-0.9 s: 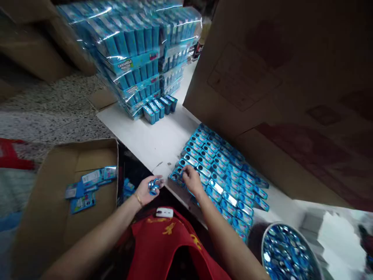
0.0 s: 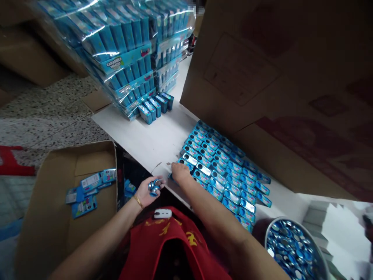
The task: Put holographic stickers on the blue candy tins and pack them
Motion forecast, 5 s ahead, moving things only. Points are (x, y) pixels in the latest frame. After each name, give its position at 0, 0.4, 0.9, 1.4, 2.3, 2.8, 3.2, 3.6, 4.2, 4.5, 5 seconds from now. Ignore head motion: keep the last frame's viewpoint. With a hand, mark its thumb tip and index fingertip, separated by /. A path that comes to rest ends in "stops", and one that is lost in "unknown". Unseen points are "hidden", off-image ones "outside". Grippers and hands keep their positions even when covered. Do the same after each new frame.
handful of blue metal caps: (154, 187) (157, 184) (157, 184) (162, 184) (163, 183) (176, 187) (177, 181) (182, 176) (179, 181) (183, 181) (193, 182)
left hand: (158, 178)/(161, 177) (161, 176)/(165, 174) (160, 175)/(165, 173) (166, 175)/(166, 176) (169, 172)/(172, 175) (183, 176)/(185, 181) (179, 172)/(182, 172) (184, 170)/(186, 172) (183, 170)/(183, 177) (186, 168)/(186, 178) (199, 174)/(199, 179)
right hand: (174, 175)/(173, 168) (191, 169)/(189, 164) (181, 168)/(180, 163) (169, 181)/(166, 178) (183, 162)/(186, 155) (200, 176)/(198, 174) (195, 180)/(199, 174) (184, 185)/(179, 182) (199, 173)/(204, 166) (194, 172)/(194, 169) (217, 173)/(215, 172)

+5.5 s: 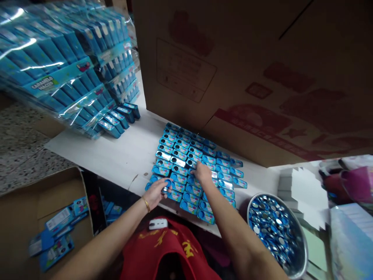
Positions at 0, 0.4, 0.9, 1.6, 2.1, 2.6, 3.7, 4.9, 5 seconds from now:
handful of blue metal caps: (166, 190) (168, 190) (161, 178) (167, 177) (172, 177) (170, 174) (169, 170) hidden hidden
left hand: (170, 182)/(172, 180) (172, 180)/(175, 179) (163, 178)/(164, 173) (176, 177)/(174, 174) (172, 175)/(174, 171) (174, 170)/(172, 169) (165, 163)/(169, 163) (151, 182)/(152, 179) (148, 186)/(149, 182)
right hand: (191, 171)/(195, 166) (175, 177)/(174, 177) (176, 168)/(179, 162) (178, 178)/(175, 179) (193, 161)/(194, 158) (184, 163)/(186, 158) (177, 163)/(175, 160) (196, 148)/(199, 143) (213, 154)/(215, 150)

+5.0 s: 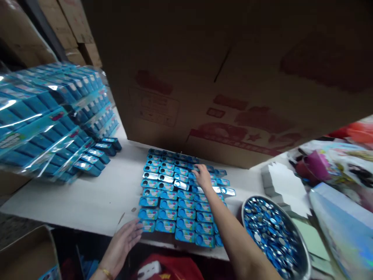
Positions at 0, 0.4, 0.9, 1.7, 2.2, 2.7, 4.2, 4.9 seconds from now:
handful of blue metal caps: hidden hidden (274, 231) (165, 199) (151, 200) (148, 194) (147, 186) (141, 202)
left hand: (136, 226)/(137, 221) (145, 222)/(145, 216) (182, 210)/(183, 207) (166, 189)/(167, 189) (155, 188)/(156, 187) (152, 183)/(152, 183) (149, 178)/(149, 180) (146, 191)/(145, 190)
right hand: (196, 172)/(196, 167) (248, 218)/(262, 219) (266, 220)/(264, 219) (170, 196)/(163, 193) (181, 161)/(180, 164) unknown

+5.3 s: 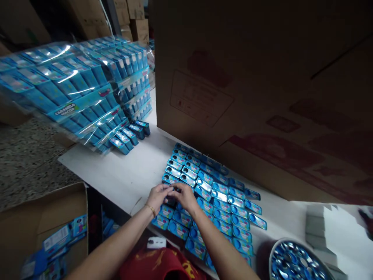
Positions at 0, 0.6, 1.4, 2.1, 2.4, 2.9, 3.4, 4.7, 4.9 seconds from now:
handful of blue metal caps: (168, 195) (162, 192) (166, 189) (170, 187) (163, 189) (163, 184) hidden hidden hidden
left hand: (172, 188)/(170, 188) (163, 185)/(166, 182) (168, 187)/(170, 182) (169, 184)/(170, 183) (164, 184)/(166, 182) (164, 181)/(163, 180) (161, 180)/(163, 178) (174, 201)/(177, 195) (184, 205)/(186, 198)
right hand: (174, 188)/(172, 186) (184, 178)/(186, 171) (187, 170)/(187, 166) (168, 190)/(167, 184) (190, 165)/(187, 162) (186, 165)/(188, 161) (191, 159)/(191, 158) (278, 260)/(288, 268) (305, 279)/(302, 279)

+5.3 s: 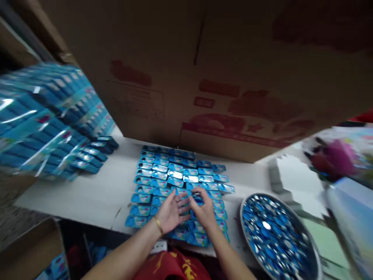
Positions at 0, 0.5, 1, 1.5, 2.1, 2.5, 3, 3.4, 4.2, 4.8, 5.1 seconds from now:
handful of blue metal caps: (196, 199) (143, 201) (106, 212) (101, 214) (110, 200) (108, 203) (109, 201) (112, 199) (116, 195) (115, 196) (119, 197)
left hand: (175, 191)/(184, 194) (142, 188)/(146, 189) (105, 201)/(111, 197) (98, 204)/(105, 199) (107, 193)/(112, 190) (105, 195)/(109, 192) (106, 194)/(110, 191) (112, 191)/(111, 190) (116, 188)/(117, 187) (115, 189)/(117, 189) (120, 188)/(120, 188)
right hand: (194, 197)/(193, 193) (147, 192)/(143, 186) (149, 192)/(150, 192) (136, 190)/(136, 189) (113, 201)/(110, 200) (135, 180)/(135, 178) (132, 182)/(133, 177) (114, 199)/(110, 201) (138, 172)/(138, 170) unknown

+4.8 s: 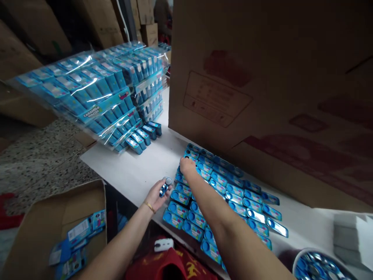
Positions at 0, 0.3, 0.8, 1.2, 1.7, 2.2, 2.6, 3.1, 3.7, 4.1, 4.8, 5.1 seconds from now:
handful of blue metal caps: (165, 187) (167, 189) (169, 184) (170, 180) (173, 180) (157, 182) (158, 179) (167, 179) (160, 181) (158, 182) (165, 188) (160, 187)
left hand: (166, 180)/(167, 180) (170, 181)/(169, 180) (173, 176)/(173, 178) (173, 171)/(174, 173) (176, 170)/(178, 172) (160, 176)/(162, 173) (158, 172)/(161, 169) (167, 174)/(170, 171) (160, 175)/(163, 173) (158, 175)/(162, 172) (165, 180)/(167, 179) (161, 180)/(163, 178)

